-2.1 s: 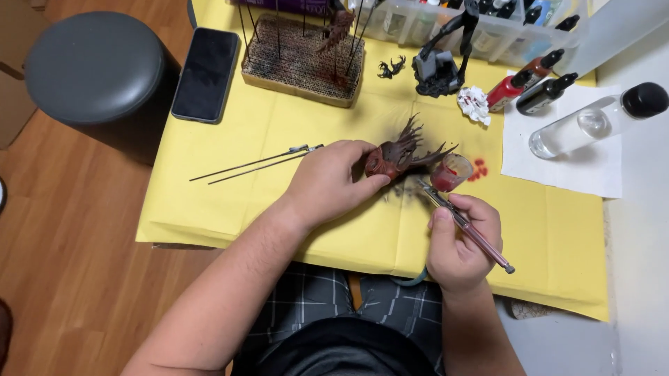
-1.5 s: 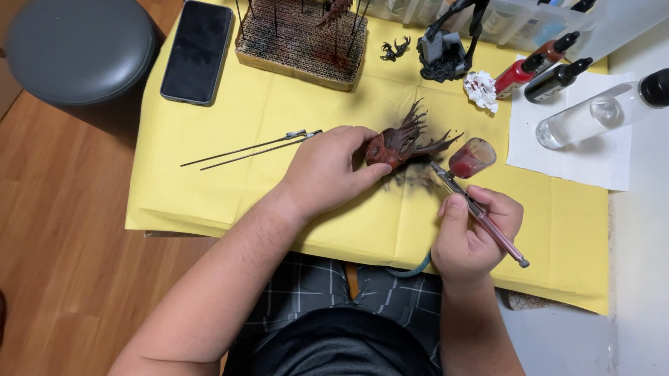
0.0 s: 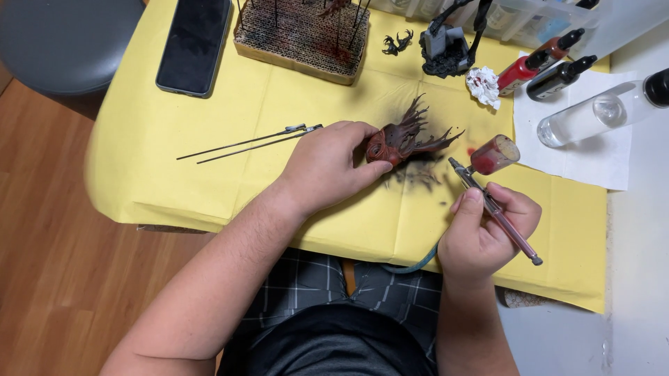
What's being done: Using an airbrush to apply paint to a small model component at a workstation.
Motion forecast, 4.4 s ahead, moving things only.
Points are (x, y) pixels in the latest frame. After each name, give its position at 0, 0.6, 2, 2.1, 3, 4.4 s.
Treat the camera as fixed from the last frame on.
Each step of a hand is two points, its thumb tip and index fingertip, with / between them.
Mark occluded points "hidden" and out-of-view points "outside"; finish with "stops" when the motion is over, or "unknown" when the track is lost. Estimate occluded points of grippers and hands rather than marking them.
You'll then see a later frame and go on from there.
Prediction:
pink and silver airbrush with paint cup: (491, 207) (502, 202) (503, 203) (498, 203) (496, 204) (490, 193)
right hand: (478, 189)/(491, 188) (489, 184)/(503, 182) (489, 188)/(502, 183) (486, 189)/(498, 184) (482, 188)/(493, 182) (479, 176)/(489, 168)

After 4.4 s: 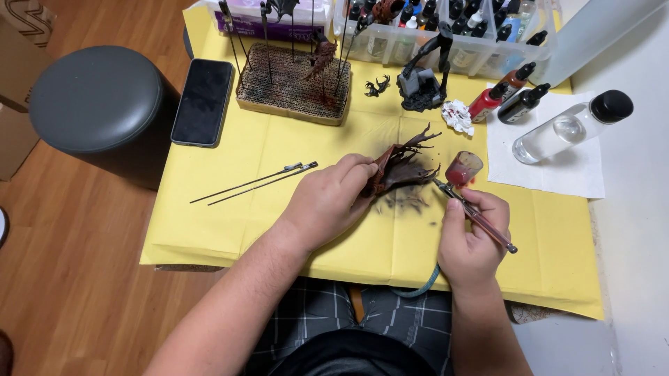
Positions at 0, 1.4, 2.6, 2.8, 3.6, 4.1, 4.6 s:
dark red tattered model cape: (397, 168) (397, 171) (395, 171) (396, 171) (390, 170) (389, 170) (386, 176)
pink and silver airbrush with paint cup: (471, 212) (469, 208) (455, 215) (463, 212) (459, 215) (452, 224) (477, 223)
right hand: (460, 198)/(468, 190) (451, 198)/(456, 186) (441, 202)/(450, 197) (448, 200)/(458, 194) (445, 198)/(450, 189) (437, 209)/(448, 203) (461, 210)/(472, 199)

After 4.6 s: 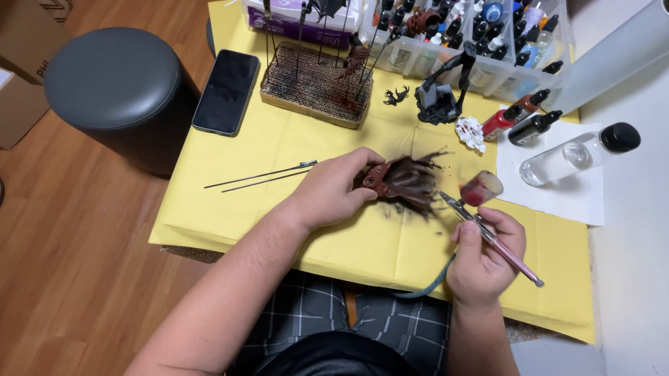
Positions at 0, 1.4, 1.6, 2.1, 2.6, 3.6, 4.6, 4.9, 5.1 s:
dark red tattered model cape: (401, 181) (391, 201) stops
pink and silver airbrush with paint cup: (486, 234) (456, 235) (464, 234) (458, 240) (455, 239) (477, 232) (482, 232) (472, 224) (469, 219)
left hand: (375, 194)/(381, 163) (369, 208)/(386, 184) stops
right hand: (471, 221)/(483, 211) (435, 227)/(445, 217) (443, 224)/(453, 217) (435, 229)/(445, 219) (431, 229)/(442, 220) (457, 221)/(466, 210) (461, 221)/(475, 210) (451, 215)/(461, 208) (448, 211)/(460, 203)

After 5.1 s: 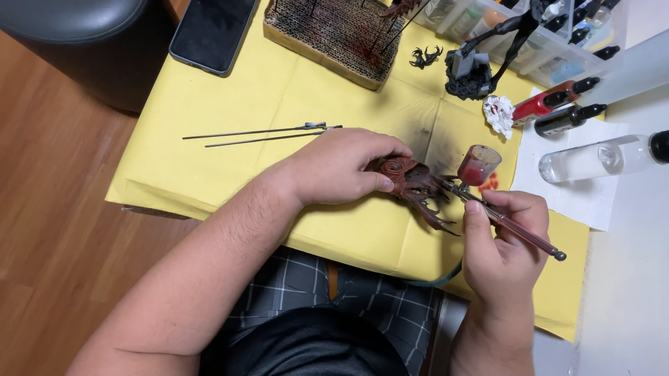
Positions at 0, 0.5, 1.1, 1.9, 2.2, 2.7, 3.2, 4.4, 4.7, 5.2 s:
pink and silver airbrush with paint cup: (500, 217) (494, 214) (500, 219) (495, 219) (520, 224) (523, 232) (494, 246) (500, 254) (490, 253) (483, 248)
left hand: (391, 189)/(409, 165) (389, 190)/(410, 166) (399, 195)/(408, 171) (399, 196)/(408, 171) (397, 197)/(410, 170) (393, 193)/(415, 169) (386, 183)/(414, 161) (386, 182)/(418, 160) (398, 176)/(419, 158) (399, 177)/(417, 157)
right hand: (476, 204)/(491, 198) (471, 200)/(486, 195) (482, 206)/(492, 194) (475, 208)/(490, 202) (499, 209)/(521, 195) (503, 216)/(524, 208) (473, 231)/(480, 219) (480, 239)/(491, 226) (472, 240)/(481, 232) (462, 234)/(475, 227)

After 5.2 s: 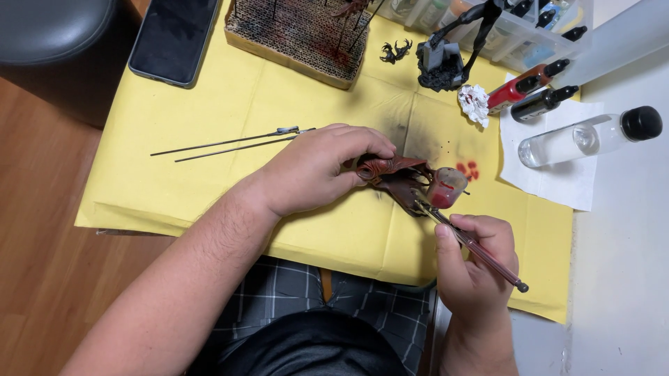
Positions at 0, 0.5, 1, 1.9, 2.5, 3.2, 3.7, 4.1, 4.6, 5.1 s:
dark red tattered model cape: (395, 176) (394, 170) (396, 169) (396, 168) (393, 167) (411, 178) (420, 170) (437, 157) (441, 129) (435, 125)
pink and silver airbrush with paint cup: (465, 241) (482, 248) (470, 250) (467, 256) (486, 250) (499, 256) (504, 250) (513, 253) (521, 250) (523, 247)
left hand: (375, 177)/(391, 156) (362, 172)/(388, 146) (364, 171)/(386, 146) (364, 171)/(381, 146) (362, 165)/(377, 136) (387, 187)/(393, 147) (403, 163)/(414, 125) (429, 126)/(451, 93) (473, 95)/(485, 75) (450, 77)/(466, 75)
right hand: (444, 228)/(456, 220) (461, 233)/(473, 219) (449, 240)/(460, 231) (448, 245)/(458, 236) (472, 237)/(486, 231) (485, 243)/(500, 236) (493, 239)/(505, 232) (500, 240)/(511, 232) (510, 238)/(521, 232) (512, 237)/(524, 229)

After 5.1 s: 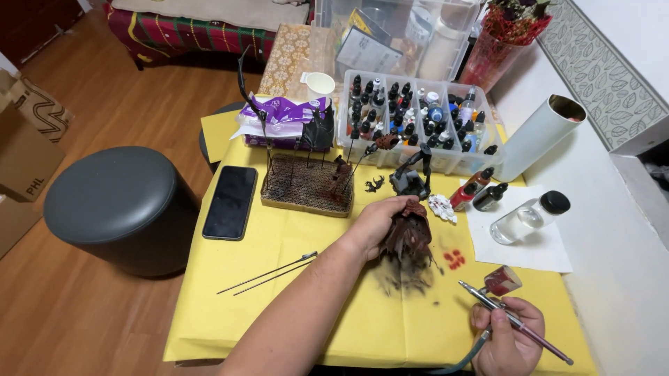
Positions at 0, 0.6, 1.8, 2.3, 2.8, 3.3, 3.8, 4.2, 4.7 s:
dark red tattered model cape: (409, 234) (408, 235) (281, 286) (265, 281) (318, 295) (386, 274) stops
pink and silver airbrush with paint cup: (510, 317) (513, 322) hidden hidden (486, 308) (502, 308) (481, 300) (463, 294) (460, 296)
left hand: (407, 202)/(419, 197) (408, 209)/(418, 194) (257, 267)/(263, 240) (242, 256)/(266, 237) (305, 278)/(317, 251) (375, 261)/(381, 236) stops

